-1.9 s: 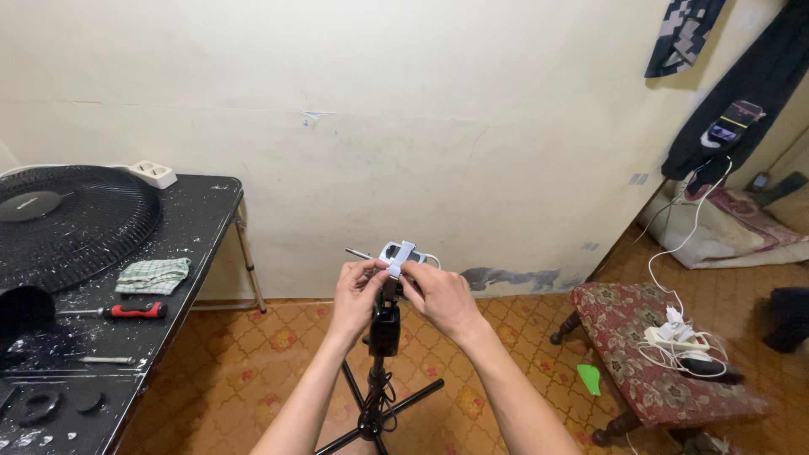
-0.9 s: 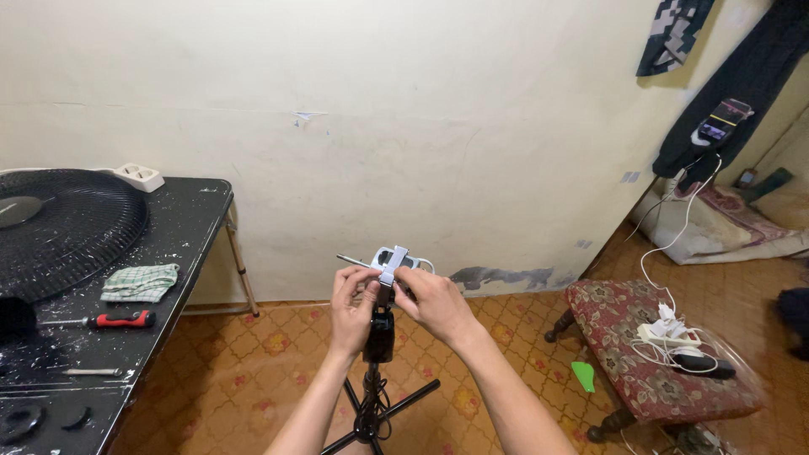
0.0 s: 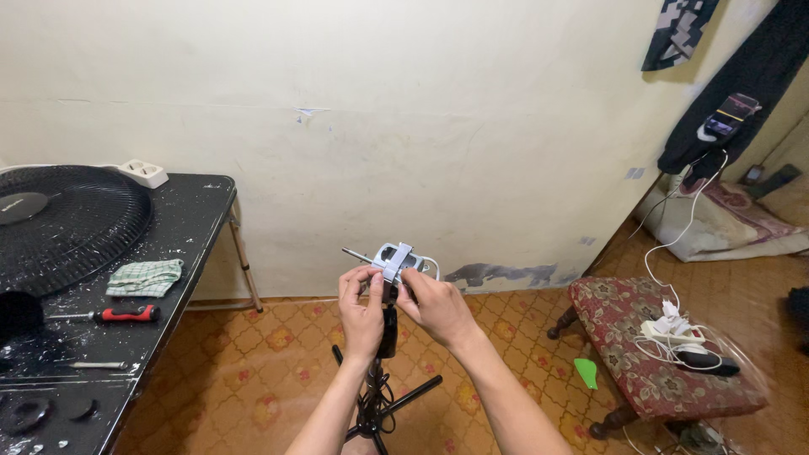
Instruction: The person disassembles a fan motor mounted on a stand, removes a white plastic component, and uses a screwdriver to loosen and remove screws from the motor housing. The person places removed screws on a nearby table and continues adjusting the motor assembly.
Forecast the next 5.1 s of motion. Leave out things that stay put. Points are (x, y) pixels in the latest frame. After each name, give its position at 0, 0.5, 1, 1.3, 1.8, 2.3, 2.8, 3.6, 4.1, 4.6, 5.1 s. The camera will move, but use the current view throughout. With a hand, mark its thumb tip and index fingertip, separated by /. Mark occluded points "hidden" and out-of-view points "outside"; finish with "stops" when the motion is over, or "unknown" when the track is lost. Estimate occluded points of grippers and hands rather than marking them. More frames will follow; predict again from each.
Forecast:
small red and orange screwdriver: hidden hidden hidden hidden hidden hidden (418, 315) (402, 346) (393, 365) (445, 317) (449, 370)
long silver screw: hidden hidden (360, 324) (369, 345) (364, 348) (370, 348) (378, 349) (379, 346) (375, 342) (370, 338) (365, 334)
left hand: (377, 277)/(379, 274) (338, 285)/(348, 278) (346, 283)/(356, 280) (360, 301)/(374, 288) (343, 297)/(373, 283) (346, 300)/(381, 284) (352, 305)/(386, 287) (331, 303)/(392, 277) (340, 303)/(402, 281) (354, 304)/(420, 302) (302, 297)/(380, 263)
right hand: (400, 288)/(406, 280) (395, 309)/(401, 299) (372, 334)/(365, 316) (375, 309)/(369, 291) (381, 332)/(380, 324) (378, 329)/(390, 324) (441, 265)/(425, 271) (378, 366)/(388, 345) (392, 377)/(389, 353) (395, 363)/(387, 352) (435, 325)/(416, 315)

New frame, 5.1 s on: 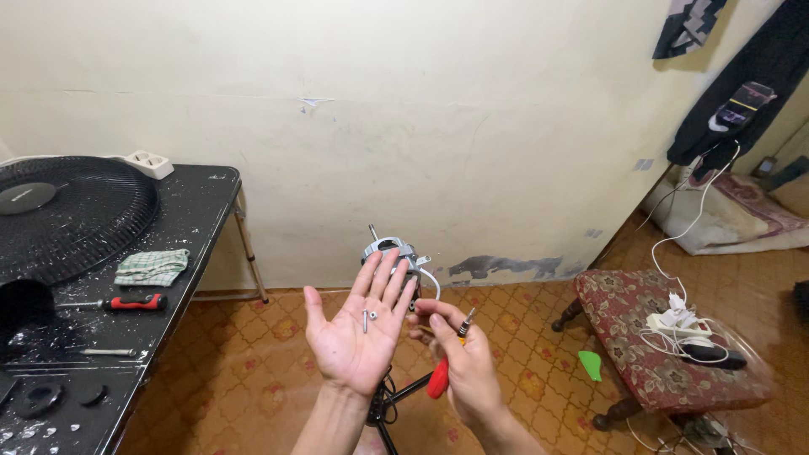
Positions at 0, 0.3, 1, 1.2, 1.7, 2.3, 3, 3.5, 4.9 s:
small red and orange screwdriver: (449, 358) (454, 380) (488, 383) (508, 357) hidden hidden hidden hidden hidden
long silver screw: (365, 321) (374, 327) (412, 324) (412, 320) (410, 331) (246, 391) outside hidden hidden
small silver nut: (373, 315) (383, 321) (419, 318) (421, 314) hidden hidden hidden hidden hidden
left hand: (303, 284)/(381, 250) (310, 287)/(394, 254) (348, 279)/(433, 254) (349, 277)/(433, 251) (354, 281)/(431, 258) (188, 330)/(232, 304) outside/(55, 434) outside outside
right hand: (435, 313)/(416, 303) (448, 330)/(423, 308) (486, 339)/(459, 314) (480, 322)/(464, 311) (419, 341)/(403, 314) (265, 376)/(229, 370) (58, 448)/(23, 446) outside outside

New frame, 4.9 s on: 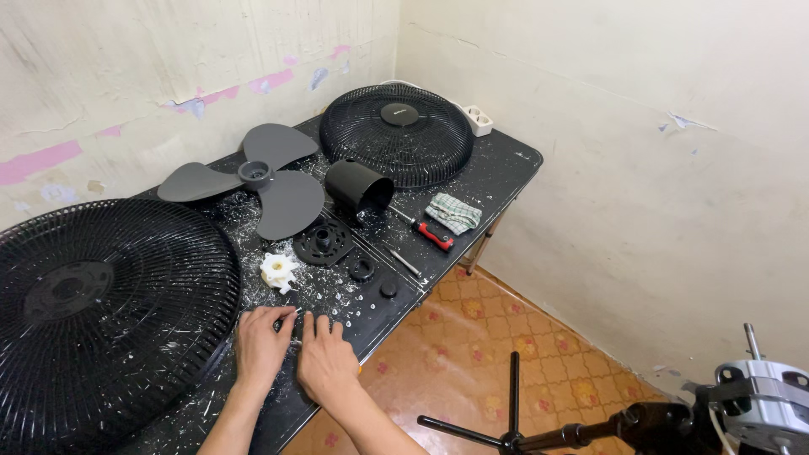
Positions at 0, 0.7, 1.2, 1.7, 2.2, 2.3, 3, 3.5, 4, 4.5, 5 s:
silver fan motor: (767, 406) (767, 406) (767, 406) (767, 406) (767, 406) (767, 406) (767, 406) (767, 406) (734, 389) (740, 392) (759, 386)
small red and orange screwdriver: hidden hidden hidden hidden hidden hidden (618, 410) outside outside outside outside
left hand: (292, 316)/(290, 309) (295, 313)/(296, 305) (294, 313)/(293, 306) (296, 312)/(293, 304) (283, 312)/(284, 300) (279, 307)/(280, 297) (452, 307)/(450, 299) (667, 423)/(686, 334) (687, 416)/(683, 336) (700, 418)/(688, 344) (709, 412)/(686, 360)
right hand: (309, 352)/(313, 312) (308, 347)/(310, 310) (309, 348)/(311, 309) (311, 347)/(313, 311) (382, 349)/(372, 328) (412, 341)/(398, 318) (609, 408)/(599, 371) outside/(750, 454) outside outside outside

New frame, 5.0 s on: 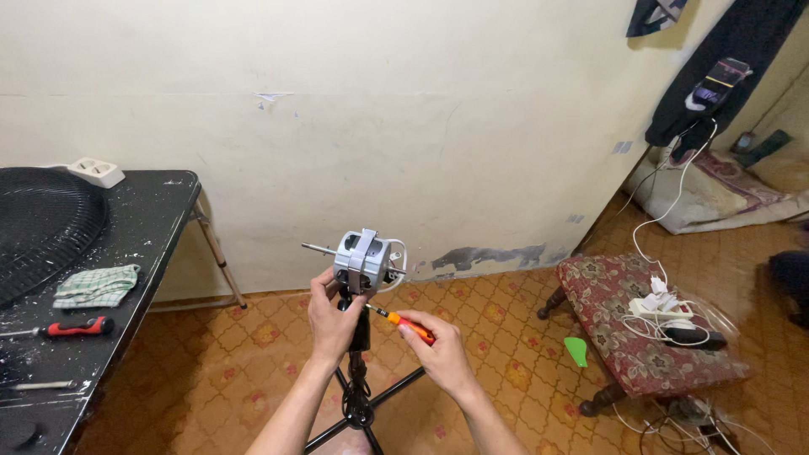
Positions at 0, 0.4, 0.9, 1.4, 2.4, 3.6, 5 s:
silver fan motor: (363, 259) (366, 260) (370, 263) (370, 265) (375, 266) (389, 268) (389, 266)
small red and orange screwdriver: (403, 322) (404, 306) (405, 306) (405, 306) (405, 310) (414, 312) (413, 318)
left hand: (366, 294)/(336, 271) (365, 297)/(341, 283) (363, 302)/(349, 292) (367, 301)/(350, 290) (369, 303)/(355, 294) (363, 291)/(369, 296) (364, 293)/(372, 292)
right hand: (403, 328)/(401, 315) (405, 306)/(404, 306) (406, 305)/(404, 307) (408, 305)/(406, 310) (403, 314)/(407, 308) (422, 310)/(419, 315) (409, 320)/(416, 311)

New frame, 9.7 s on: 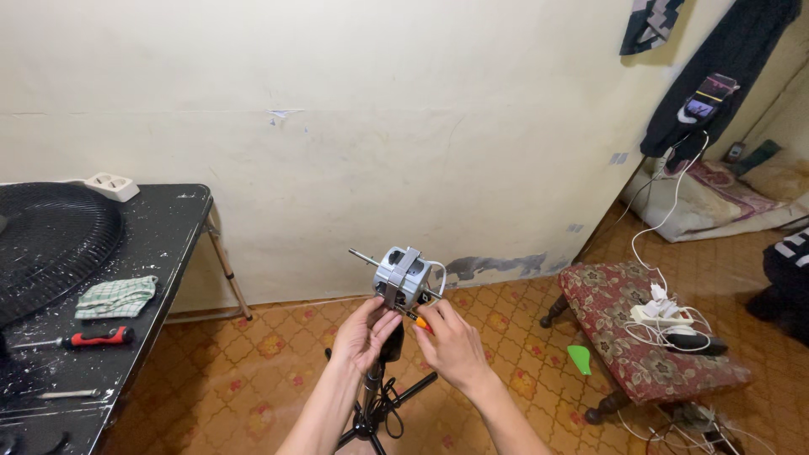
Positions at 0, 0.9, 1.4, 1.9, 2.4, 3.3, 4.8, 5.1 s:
silver fan motor: (401, 277) (402, 276) (403, 273) (402, 273) (405, 274) (403, 271) (382, 280) (382, 280)
small red and orange screwdriver: (422, 324) (426, 332) (427, 326) (425, 328) (428, 321) (430, 320) (342, 360) (348, 355)
left hand: (377, 300)/(383, 300) (376, 299)/(384, 301) (379, 297)/(386, 297) (380, 298)/(387, 298) (381, 301)/(387, 300) (377, 299)/(389, 298) (308, 332)/(363, 320) (303, 329)/(363, 316)
right hand: (416, 330)/(419, 311) (410, 327)/(415, 320) (400, 308)/(403, 308) (401, 308)/(401, 305) (410, 306)/(409, 322) (417, 308)/(412, 314) (335, 379)/(336, 356) (338, 367)/(343, 351)

